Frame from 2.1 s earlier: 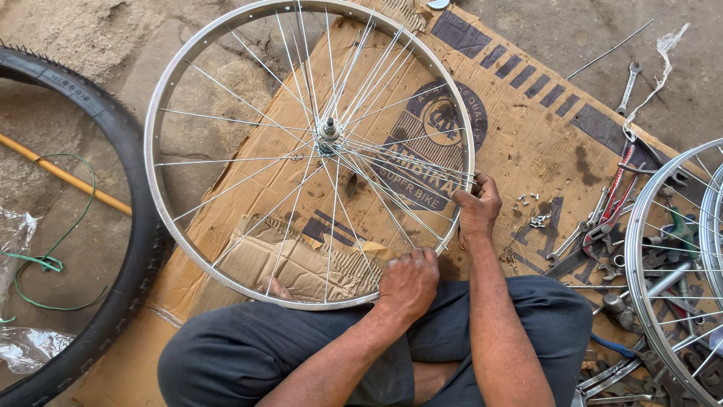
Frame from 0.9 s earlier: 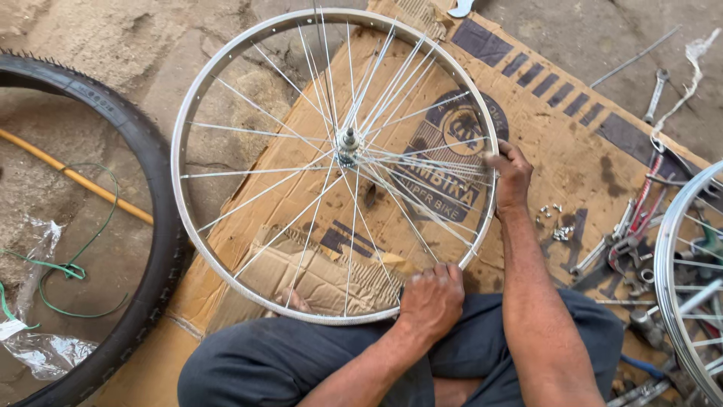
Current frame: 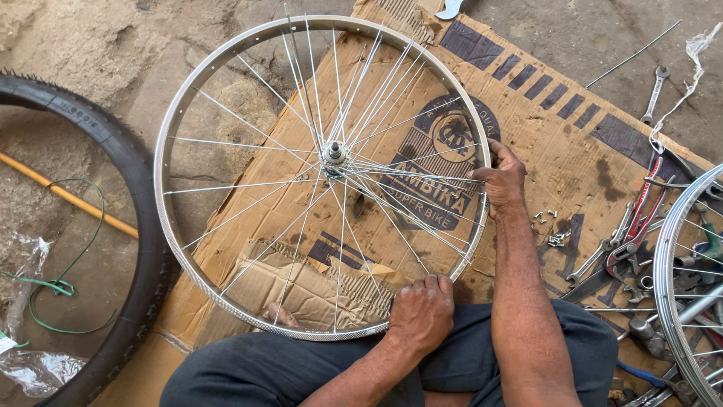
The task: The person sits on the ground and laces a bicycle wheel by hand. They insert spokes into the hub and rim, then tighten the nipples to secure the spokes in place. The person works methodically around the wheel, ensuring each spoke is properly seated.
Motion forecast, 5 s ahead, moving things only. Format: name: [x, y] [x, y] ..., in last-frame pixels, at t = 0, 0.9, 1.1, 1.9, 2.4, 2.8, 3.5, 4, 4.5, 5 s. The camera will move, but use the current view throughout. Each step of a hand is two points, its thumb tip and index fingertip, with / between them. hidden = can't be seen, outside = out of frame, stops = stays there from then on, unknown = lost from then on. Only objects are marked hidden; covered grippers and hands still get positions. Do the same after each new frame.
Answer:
silver spoked bicycle wheel: [330, 165] [324, 169] [315, 178] [321, 191] [315, 194] [314, 193] [310, 200] [312, 193] [318, 189] [310, 192]
left hand: [439, 297]/[436, 281] [374, 325]/[372, 314] [352, 334]/[350, 319] [348, 346]/[347, 337] [298, 143]/[284, 121] [328, 208]/[334, 205] [326, 208]/[307, 186] [324, 205]/[326, 208] [330, 204]/[337, 219] [320, 199]/[336, 208]
right hand: [469, 174]/[480, 141] [533, 195]/[533, 201] [472, 247]/[472, 242] [429, 272]/[432, 264] [403, 263]/[406, 257] [405, 259]/[406, 251] [381, 238]/[388, 219] [342, 243]/[337, 242] [373, 221]/[379, 220] [358, 228]/[378, 232]

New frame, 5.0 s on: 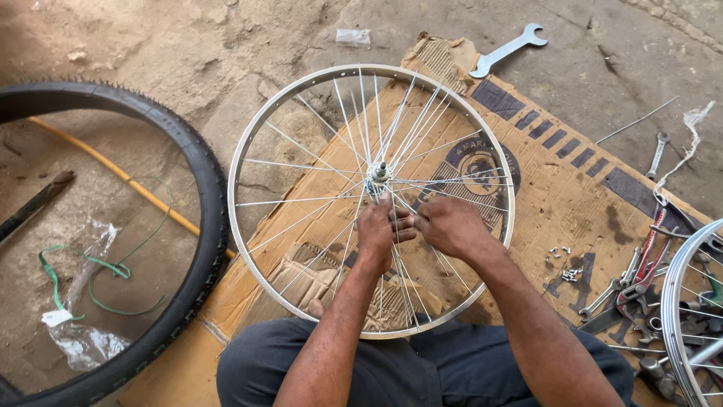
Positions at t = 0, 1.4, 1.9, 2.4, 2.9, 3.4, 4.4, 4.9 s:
left hand: [384, 194]/[395, 204] [390, 199]/[391, 206] [401, 202]/[397, 210] [363, 197]/[359, 199] [352, 220]/[344, 213] [361, 226]/[347, 224] [358, 228]/[346, 227] [364, 228]/[354, 231]
right hand: [416, 221]/[431, 228] [424, 213]/[435, 221] [408, 250]/[408, 245] [389, 213]/[390, 220] [403, 279]/[402, 282] [400, 275]/[396, 271] [401, 275]/[396, 271] [390, 284]/[394, 263]

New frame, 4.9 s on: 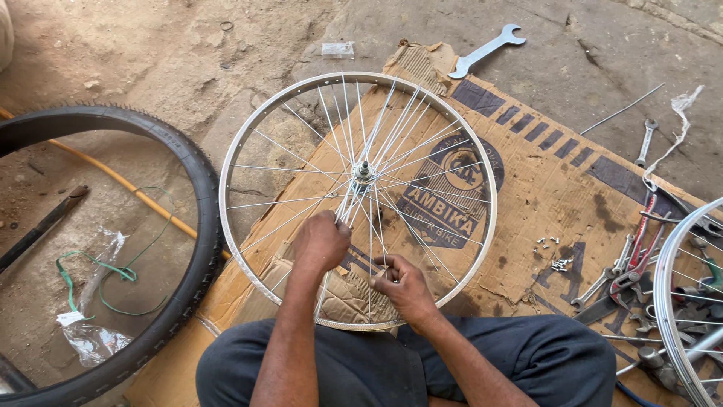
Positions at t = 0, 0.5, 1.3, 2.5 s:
left hand: [343, 226]/[335, 230] [360, 219]/[356, 231] [367, 304]/[360, 303] [431, 282]/[423, 288]
right hand: [370, 280]/[377, 261] [397, 250]/[378, 260] [402, 303]/[405, 299] [524, 267]/[517, 261]

